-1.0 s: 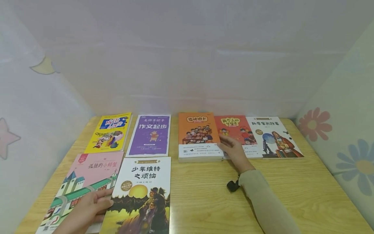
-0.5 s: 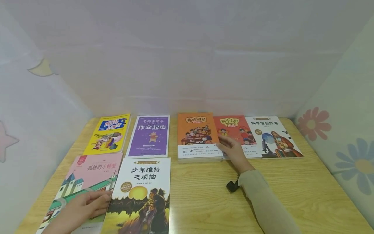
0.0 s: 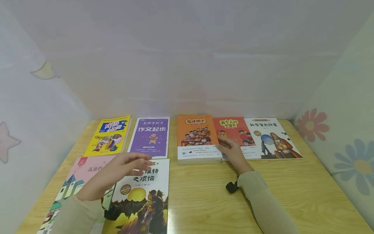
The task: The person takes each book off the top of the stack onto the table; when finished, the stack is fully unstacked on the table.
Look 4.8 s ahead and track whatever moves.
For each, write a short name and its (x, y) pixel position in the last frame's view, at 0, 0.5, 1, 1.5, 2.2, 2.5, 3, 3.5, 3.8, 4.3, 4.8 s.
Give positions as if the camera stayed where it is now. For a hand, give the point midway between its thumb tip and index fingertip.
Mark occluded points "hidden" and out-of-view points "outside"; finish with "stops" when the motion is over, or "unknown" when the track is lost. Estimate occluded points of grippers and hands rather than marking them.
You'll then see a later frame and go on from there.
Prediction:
orange book with classroom illustration: (198, 137) (198, 137) (198, 137) (201, 139) (205, 142) (207, 147) (216, 170) (206, 200) (202, 200) (197, 199) (197, 197)
left hand: (143, 159) (164, 144) (163, 153) unknown
right hand: (212, 141) (211, 140) (209, 140) (213, 140) (215, 136) (218, 140) (227, 167) (219, 196) (214, 198) (212, 193) (214, 154)

